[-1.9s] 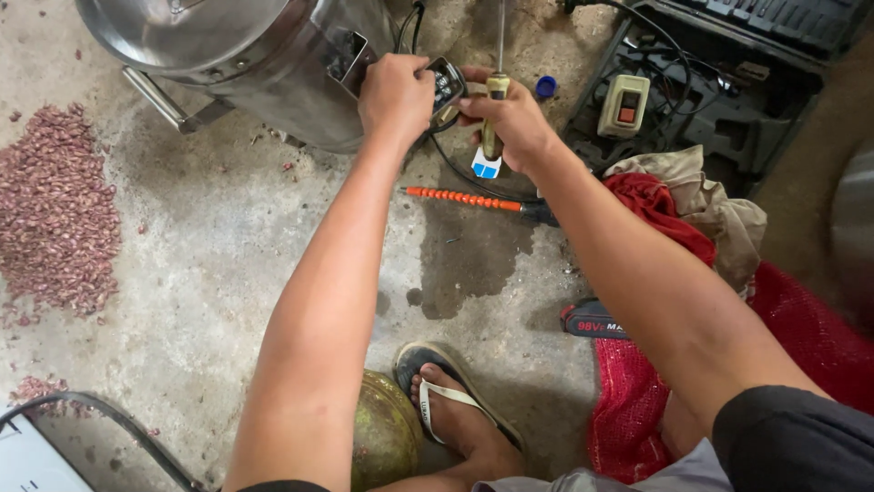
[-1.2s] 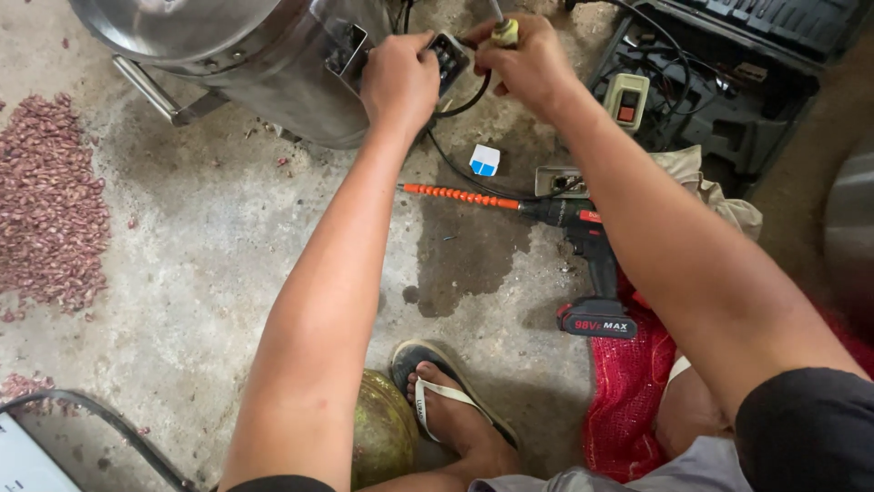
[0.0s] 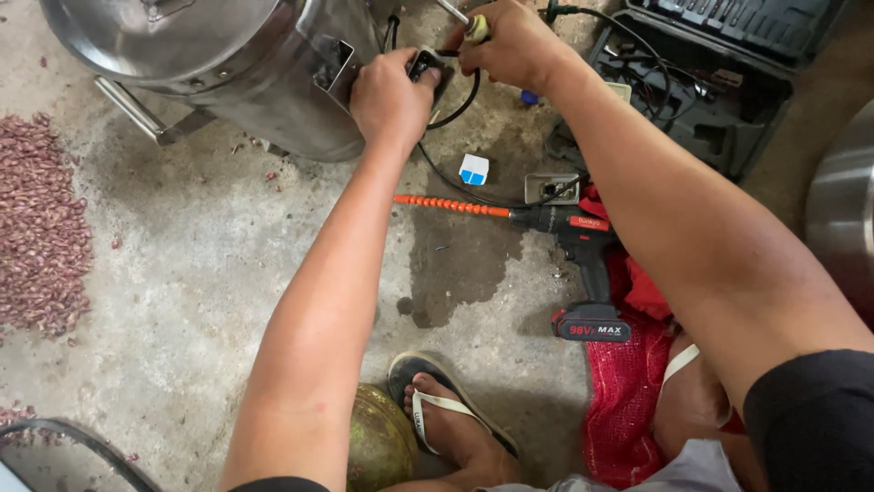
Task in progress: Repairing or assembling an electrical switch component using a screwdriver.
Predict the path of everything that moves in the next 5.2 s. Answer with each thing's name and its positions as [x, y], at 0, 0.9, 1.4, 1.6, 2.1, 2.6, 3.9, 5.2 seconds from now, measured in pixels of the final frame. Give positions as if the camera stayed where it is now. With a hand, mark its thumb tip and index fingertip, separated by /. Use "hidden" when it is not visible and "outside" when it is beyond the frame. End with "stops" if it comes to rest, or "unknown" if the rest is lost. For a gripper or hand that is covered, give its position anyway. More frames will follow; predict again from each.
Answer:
electrical switch box with black terminals: [427, 70] [438, 83] [442, 80] [448, 81] [445, 102] [445, 111] [471, 103] [427, 127]
screwdriver with yellow-black handle: [474, 26] [483, 41] [478, 33] [487, 43] [489, 57] [519, 41] [508, 149] [495, 107]
black power cable: [472, 96] [486, 101] [493, 99] [497, 102] [499, 117] [501, 117] [496, 131] [396, 100]
left hand: [437, 71]/[417, 52] [441, 83]/[429, 55] [445, 77]/[434, 51] [451, 81]/[442, 60] [452, 100]/[441, 74] [451, 103]/[445, 87] [465, 101]/[470, 79] [414, 183]/[388, 161]
right hand: [465, 62]/[450, 48] [479, 65]/[465, 51] [480, 55]/[461, 51] [482, 71]/[469, 63] [483, 82]/[468, 73] [495, 65]/[503, 30] [478, 155]/[505, 112] [459, 108]/[463, 96]

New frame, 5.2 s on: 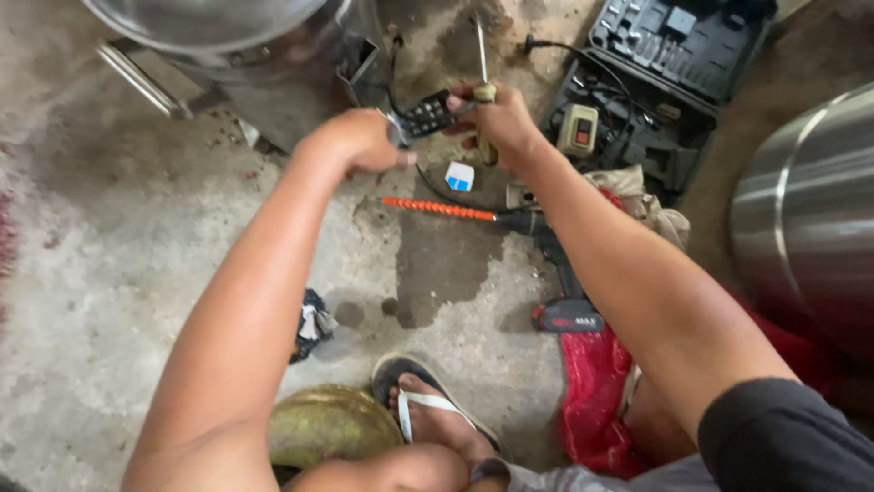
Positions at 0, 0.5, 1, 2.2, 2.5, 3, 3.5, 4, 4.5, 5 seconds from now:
screwdriver with yellow-black handle: [485, 102] [479, 102] [477, 103] [505, 72] [519, 79] [518, 91] [528, 111] [530, 180] [520, 164] [510, 146]
black power cable: [396, 90] [397, 92] [408, 86] [481, 49] [492, 51] [498, 60] [503, 80] [503, 84] [500, 78] [492, 71]
left hand: [413, 165]/[384, 147] [429, 124]/[393, 117] [432, 126]/[418, 108] [426, 112]/[419, 94] [431, 113]/[420, 97] [432, 113]/[422, 104] [431, 123]/[423, 113] [430, 125]/[427, 110] [429, 121]/[426, 106] [429, 125]/[428, 117]
right hand: [455, 100]/[455, 93] [452, 107]/[448, 95] [445, 107]/[445, 94] [474, 62]/[479, 62] [486, 69]/[489, 68] [488, 77]/[485, 79] [495, 109]/[500, 99] [530, 187]/[525, 167] [499, 161]/[491, 151] [454, 149]/[455, 150]

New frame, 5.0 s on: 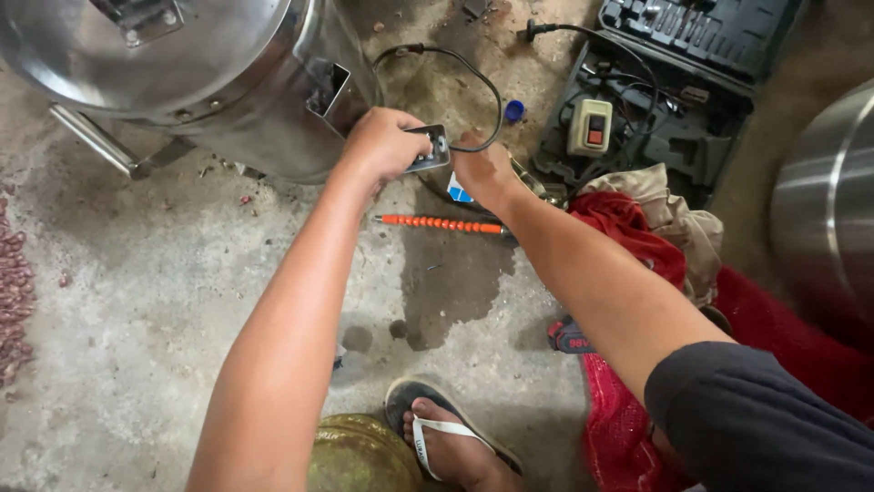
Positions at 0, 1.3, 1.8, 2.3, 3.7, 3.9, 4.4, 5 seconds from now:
screwdriver with yellow-black handle: [526, 175] [526, 175] [526, 175] [526, 175] [447, 86] [416, 91] [408, 106] [407, 110]
black power cable: [493, 90] [482, 86] [481, 103] [473, 86] [424, 46] [391, 55] stops
left hand: [427, 148]/[425, 137] [418, 150]/[417, 141] [418, 149]/[416, 136] [417, 149]/[417, 136] [422, 146]/[417, 69] [425, 145]/[419, 103] [414, 116]/[427, 124] [423, 128]/[424, 126]
right hand: [458, 156]/[459, 157] [459, 125]/[456, 128] [513, 119]/[510, 118] [494, 126]/[493, 124] [455, 5]/[461, 3] [436, 33]/[441, 30] [418, 72]/[425, 69] [417, 65]/[425, 64]

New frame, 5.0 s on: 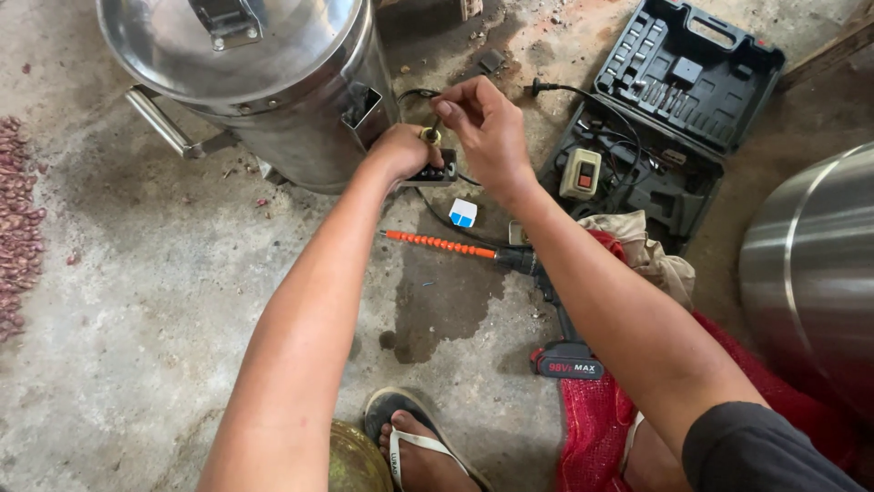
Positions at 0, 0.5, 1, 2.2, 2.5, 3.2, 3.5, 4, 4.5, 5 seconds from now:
screwdriver with yellow-black handle: [430, 135] [431, 135] [431, 132] [430, 128] [429, 127] [427, 131] [425, 132] [443, 127] [485, 193] [480, 228]
black power cable: [419, 93] [419, 93] [419, 93] [419, 93] [419, 93] [419, 93] [419, 93] [473, 175] [485, 125] [496, 144]
left hand: [437, 160]/[438, 159] [434, 158]/[439, 157] [433, 151]/[436, 156] [434, 146]/[438, 150] [433, 145]/[438, 150] [433, 159]/[428, 151] [431, 162]/[426, 153] [436, 161]/[433, 128] [434, 160]/[438, 149] [425, 178]/[431, 162]
right hand: [443, 100]/[450, 101] [446, 102]/[451, 101] [446, 99]/[454, 97] [442, 100]/[450, 96] [444, 115]/[454, 99] [430, 135]/[422, 119] [428, 137]/[418, 122] [438, 110]/[434, 98] [478, 171]/[480, 172] [472, 215]/[475, 218]

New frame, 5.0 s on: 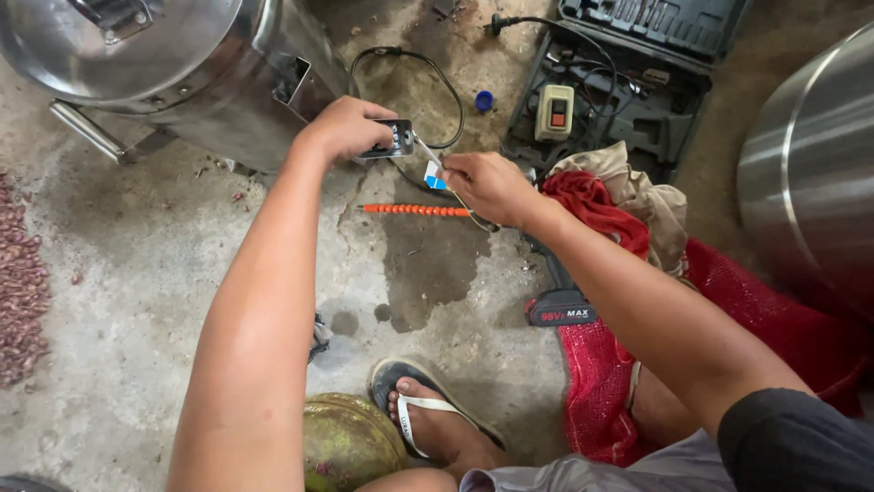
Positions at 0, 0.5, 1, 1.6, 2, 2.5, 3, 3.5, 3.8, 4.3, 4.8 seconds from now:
screwdriver with yellow-black handle: [453, 187] [448, 197] [445, 196] [443, 198] [438, 191] [427, 185] stops
left hand: [390, 142]/[396, 122] [391, 143]/[396, 116] [388, 144]/[398, 117] [391, 143]/[397, 114] stops
right hand: [440, 175]/[447, 177] [430, 177]/[438, 180] [429, 173]/[438, 179] [431, 174]/[434, 179] [434, 164]/[427, 178] [425, 154]/[416, 174] [427, 149]/[417, 168] stops

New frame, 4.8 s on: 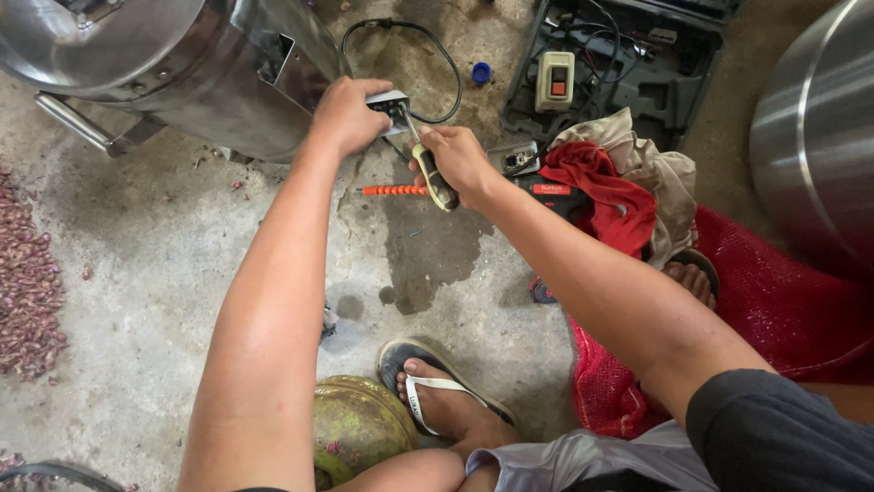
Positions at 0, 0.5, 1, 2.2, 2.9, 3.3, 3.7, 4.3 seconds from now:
electrical switch box with black terminals: [389, 111] [389, 110] [394, 114] [381, 119] [382, 123] stops
screwdriver with yellow-black handle: [426, 163] [430, 175] [422, 163] [451, 185] [457, 198] [456, 198] [458, 205] [457, 211]
left hand: [387, 126]/[389, 86] [382, 125]/[387, 84] [380, 130]/[383, 105] stops
right hand: [423, 127]/[412, 148] [427, 140]/[416, 163] [429, 135]/[412, 145] [417, 122]/[420, 118] [412, 128]/[414, 126] stops

